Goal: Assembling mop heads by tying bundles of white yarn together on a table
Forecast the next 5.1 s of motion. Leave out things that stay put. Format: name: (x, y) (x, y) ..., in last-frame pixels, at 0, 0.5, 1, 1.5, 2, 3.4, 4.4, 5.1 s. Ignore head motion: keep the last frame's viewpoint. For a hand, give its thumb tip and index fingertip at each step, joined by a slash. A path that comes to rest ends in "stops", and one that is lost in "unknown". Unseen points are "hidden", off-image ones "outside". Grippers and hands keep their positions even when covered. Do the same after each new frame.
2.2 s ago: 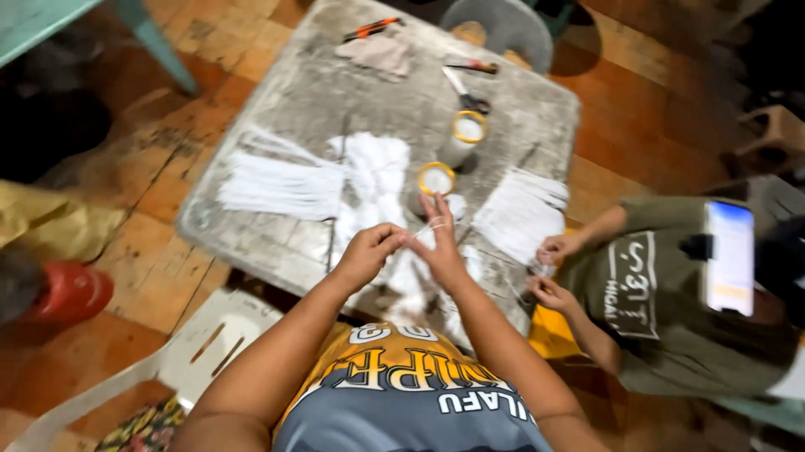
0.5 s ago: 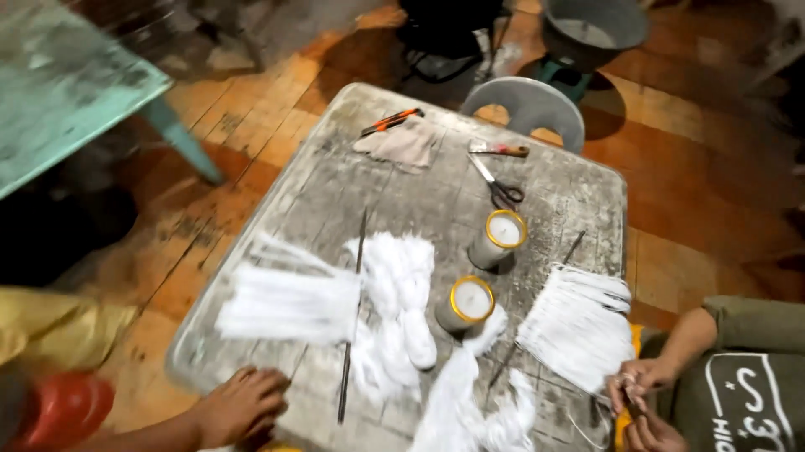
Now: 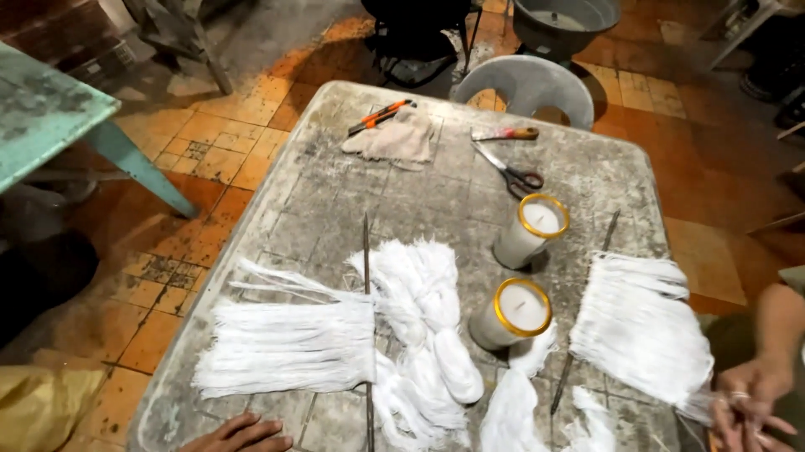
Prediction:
stick with tied white yarn: (317, 339) (317, 339) (325, 363) (284, 382) (222, 410) (283, 381) (250, 433) outside
left hand: outside/(297, 448) outside (357, 449)/(362, 425) outside/(232, 402) outside/(176, 430) outside/(280, 446) outside outside

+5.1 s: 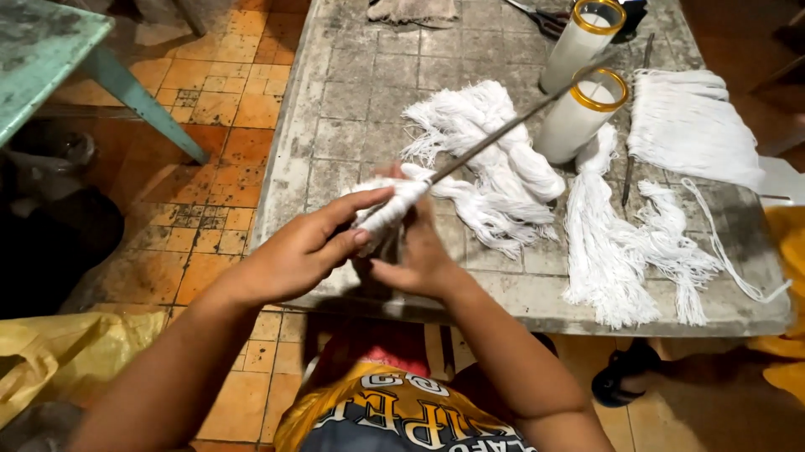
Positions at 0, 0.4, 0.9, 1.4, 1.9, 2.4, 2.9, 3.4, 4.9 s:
stick with tied white yarn: (392, 211) (357, 109) (360, 79) (373, 114) stops
small folded white yarn bundle: (478, 211) (478, 211) (485, 205) (460, 210) (304, 37) hidden hidden hidden (388, 28)
left hand: (362, 235)/(391, 189) (299, 98)/(331, 61) (382, 111)/(402, 94) (431, 198)/(434, 169) (361, 6)/outside (466, 227)/(462, 217) (456, 233)/(456, 176) (451, 250)/(475, 200) outside
right hand: (372, 258)/(387, 192) (400, 245)/(394, 219) (430, 195)/(437, 177) (420, 219)/(424, 194) (456, 216)/(461, 196) (482, 207)/(486, 189) (424, 271)/(441, 179) (399, 285)/(407, 210) (480, 211)/(521, 170)

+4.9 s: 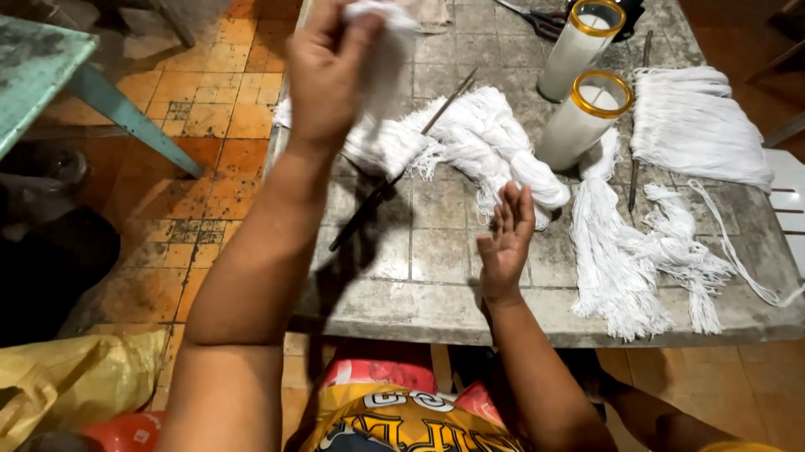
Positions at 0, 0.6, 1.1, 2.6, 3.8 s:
small folded white yarn bundle: (384, 56) (472, 258) (485, 263) (490, 266) (493, 266)
left hand: (377, 23)/(380, 11) (398, 201)/(396, 175) (407, 230)/(413, 218) (410, 227)/(401, 235) (404, 213)/(405, 208)
right hand: (486, 234)/(525, 187) (505, 280)/(531, 205) (450, 263)/(446, 244) (403, 299)/(431, 241) (437, 272)/(451, 226)

